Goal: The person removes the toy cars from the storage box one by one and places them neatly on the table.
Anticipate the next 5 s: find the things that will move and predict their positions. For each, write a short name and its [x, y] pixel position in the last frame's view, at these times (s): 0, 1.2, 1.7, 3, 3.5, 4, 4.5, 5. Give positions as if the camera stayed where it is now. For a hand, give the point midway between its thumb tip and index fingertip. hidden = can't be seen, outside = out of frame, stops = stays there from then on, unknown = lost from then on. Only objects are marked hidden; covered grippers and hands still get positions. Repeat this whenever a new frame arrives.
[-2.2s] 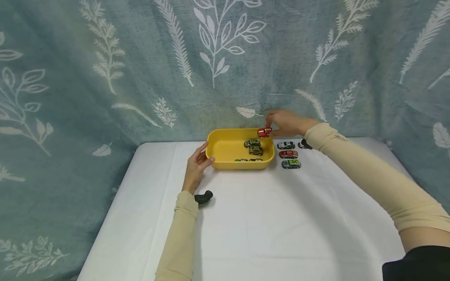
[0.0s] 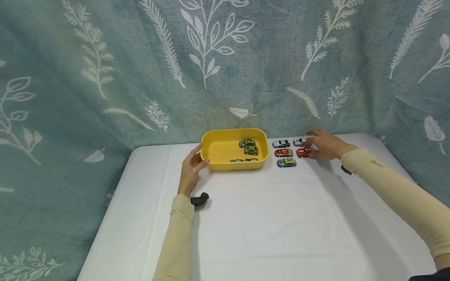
bright green toy car: [236, 161] [236, 161] [236, 161] [237, 152] [270, 138] [305, 148] [311, 162] [309, 163]
right hand: [310, 152] [247, 155] [245, 160] [244, 152] [276, 139] [311, 149] [316, 161] [314, 163]

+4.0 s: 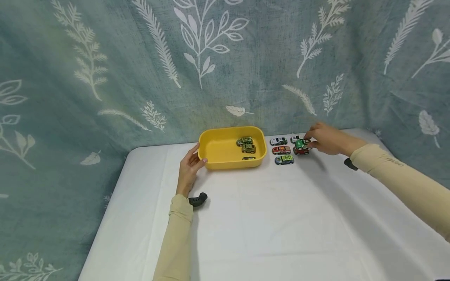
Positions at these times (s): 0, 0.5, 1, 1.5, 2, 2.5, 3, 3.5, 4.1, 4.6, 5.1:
bright green toy car: [302, 144] [308, 157] [306, 159] [306, 159] [305, 164] stops
green and black camouflage toy car: [244, 141] [244, 141] [244, 141] [244, 141] [244, 141] [244, 141] [244, 141] [244, 141] [244, 143] [245, 143] [245, 131]
right hand: [307, 145] [313, 157] [311, 159] [310, 159] [292, 138] [252, 137] [251, 139] [251, 141] [251, 141] [252, 141] [253, 130]

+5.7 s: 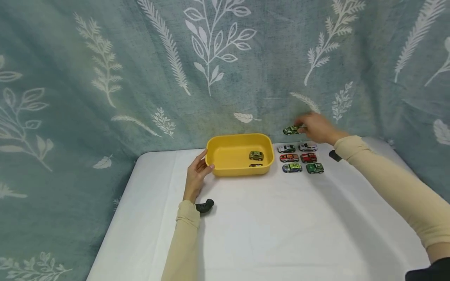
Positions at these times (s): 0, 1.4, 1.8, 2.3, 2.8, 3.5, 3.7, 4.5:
green and black camouflage toy car: [291, 130] [328, 145] stops
olive camouflage toy car: [256, 155] [256, 155] [256, 155] [256, 155] [256, 155] [255, 156] [255, 156] [255, 142]
right hand: [299, 129] [335, 143] [334, 143] [331, 132] [268, 145] [261, 155] [262, 155] [262, 142]

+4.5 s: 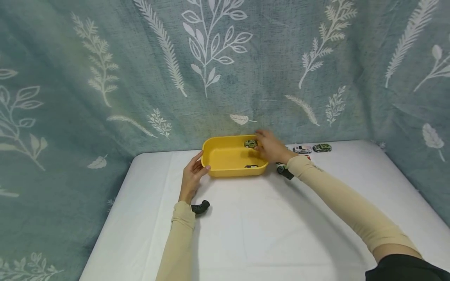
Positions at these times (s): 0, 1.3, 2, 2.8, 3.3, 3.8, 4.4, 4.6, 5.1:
olive camouflage toy car: [251, 144] [326, 152] [323, 157] stops
dark blue toy car: [252, 166] [252, 166] [252, 166] [252, 166] [252, 166] [251, 165] [250, 163] [251, 162] [255, 149]
right hand: [258, 143] [331, 151] [327, 156] [279, 147] [256, 162] [257, 164] [257, 163] [257, 161] [262, 149]

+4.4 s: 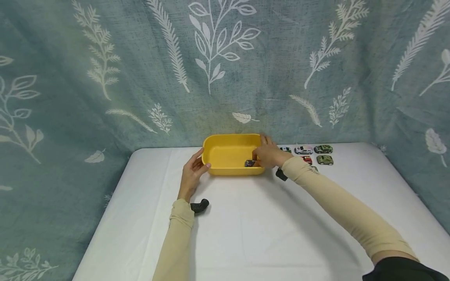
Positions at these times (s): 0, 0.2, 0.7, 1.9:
dark blue toy car: [251, 163] [252, 162] [257, 148] [333, 161]
right hand: [258, 162] [259, 161] [264, 149] [338, 160]

